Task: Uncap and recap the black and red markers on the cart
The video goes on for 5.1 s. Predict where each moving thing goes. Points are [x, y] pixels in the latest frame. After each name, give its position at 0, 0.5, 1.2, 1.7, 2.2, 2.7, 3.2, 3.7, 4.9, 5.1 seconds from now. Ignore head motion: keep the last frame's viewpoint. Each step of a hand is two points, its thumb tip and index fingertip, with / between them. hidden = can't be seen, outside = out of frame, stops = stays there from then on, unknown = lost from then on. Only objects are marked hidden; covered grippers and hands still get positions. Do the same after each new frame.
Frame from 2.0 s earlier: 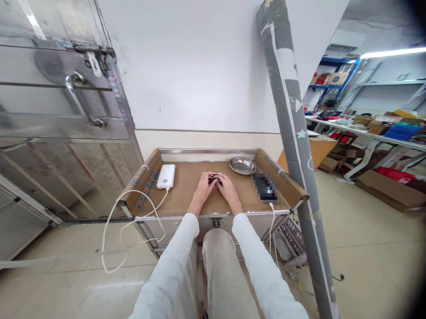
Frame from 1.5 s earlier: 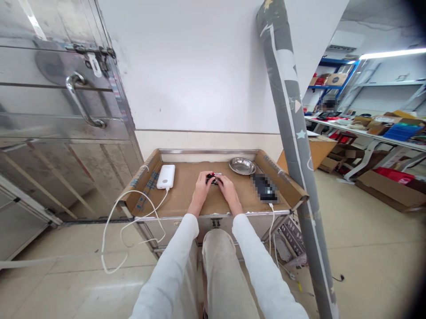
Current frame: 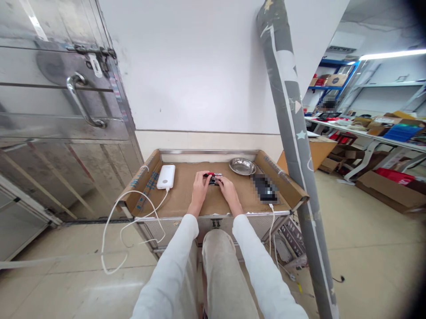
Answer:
left hand: [210, 177]/[209, 173] [210, 177]/[209, 173] [210, 177]/[209, 174] [209, 176]/[208, 174] [214, 180]/[212, 179] [216, 185]/[217, 185] [215, 186]/[214, 185] [214, 188]/[214, 185] [205, 182]/[210, 180] [197, 183]/[200, 179]
right hand: [217, 181]/[213, 178] [217, 181]/[213, 179] [216, 182]/[213, 180] [222, 178]/[219, 176] [226, 176]/[224, 172] [223, 177]/[221, 173] [222, 178]/[219, 176] [220, 183]/[215, 181] [225, 184]/[219, 179] [228, 183]/[224, 178]

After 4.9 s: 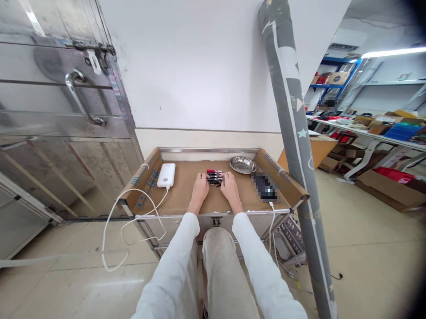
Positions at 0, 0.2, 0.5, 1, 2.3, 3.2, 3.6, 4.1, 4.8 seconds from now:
left hand: [205, 180]/[210, 178] [198, 181]/[200, 177] [200, 182]/[202, 179] [199, 182]/[200, 180] [212, 183]/[212, 184] [213, 182]/[214, 182] [214, 179]/[214, 178] stops

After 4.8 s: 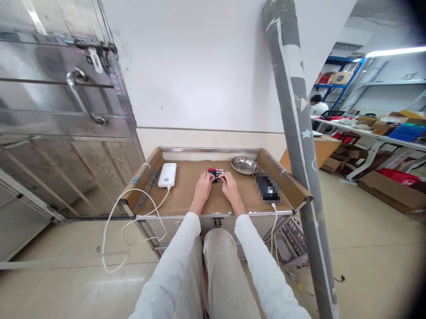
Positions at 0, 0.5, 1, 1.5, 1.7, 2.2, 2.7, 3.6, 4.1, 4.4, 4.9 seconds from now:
black marker: [217, 177] [217, 178] [217, 178] [218, 180] [218, 178] [217, 178] [207, 178] [197, 180] stops
left hand: [213, 179]/[214, 179] [214, 179]/[215, 179] [211, 179]/[214, 177] [218, 186]/[218, 184] [216, 181]/[216, 180] [213, 179]/[213, 177] [209, 177]/[208, 177] [210, 182]/[213, 179] stops
right hand: [224, 179]/[219, 179] [220, 180]/[216, 178] [221, 179]/[215, 178] [223, 178]/[220, 176] [226, 176]/[223, 175] [226, 176]/[223, 174] [220, 181]/[217, 169] [222, 182]/[217, 181] [223, 182]/[217, 180] [222, 182]/[217, 180] [221, 183]/[218, 184]

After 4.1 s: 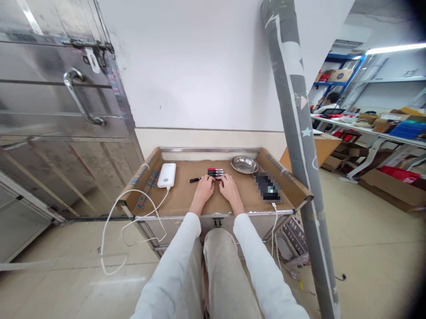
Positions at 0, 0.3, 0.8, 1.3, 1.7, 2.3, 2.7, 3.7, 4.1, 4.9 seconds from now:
black marker: [216, 178] [216, 178] [216, 180] [215, 180] [216, 181] [218, 177] [218, 178] [204, 177] [201, 177] [196, 177]
left hand: [213, 183]/[215, 181] [212, 183]/[214, 181] [213, 183]/[214, 182] [211, 182]/[211, 183] [214, 183]/[215, 184] [216, 183]/[219, 175] [216, 183]/[214, 182] [201, 179]/[202, 179] [200, 181]/[200, 179] [213, 179]/[213, 179]

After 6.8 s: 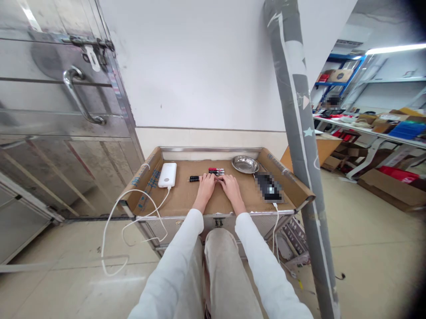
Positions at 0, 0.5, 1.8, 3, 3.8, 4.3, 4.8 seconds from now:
black marker: [218, 178] [219, 178] [209, 177] [196, 182] stops
left hand: [216, 181]/[215, 180] [218, 182]/[219, 177] [214, 179]/[213, 177] [213, 180]/[212, 178] [215, 179]/[215, 179] [217, 178]/[220, 169] [222, 184]/[221, 182]
right hand: [220, 180]/[218, 180] [225, 178]/[223, 177] [221, 182]/[219, 168] [224, 177]/[219, 173] [221, 179]/[219, 179] [226, 175]/[225, 175] [227, 175]/[225, 175]

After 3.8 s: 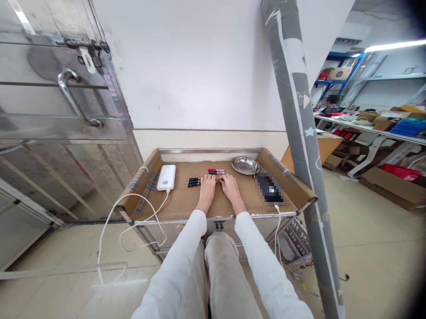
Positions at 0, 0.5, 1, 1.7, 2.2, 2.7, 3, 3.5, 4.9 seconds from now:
black marker: [217, 174] [220, 174] [220, 179] [203, 182] [199, 185] [195, 187] stops
left hand: [215, 181]/[215, 181] [216, 180]/[220, 171] [222, 186]/[221, 184] [199, 186]/[199, 183] [200, 188]/[199, 185] [210, 183]/[211, 181] [212, 181]/[213, 181] [211, 180]/[212, 180] [222, 184]/[222, 182]
right hand: [221, 181]/[219, 181] [226, 177]/[225, 177] [227, 177]/[225, 177] [218, 184]/[213, 174] [211, 182]/[210, 182] [222, 178]/[220, 176] [221, 177]/[220, 176] [223, 179]/[221, 180] [224, 176]/[221, 175]

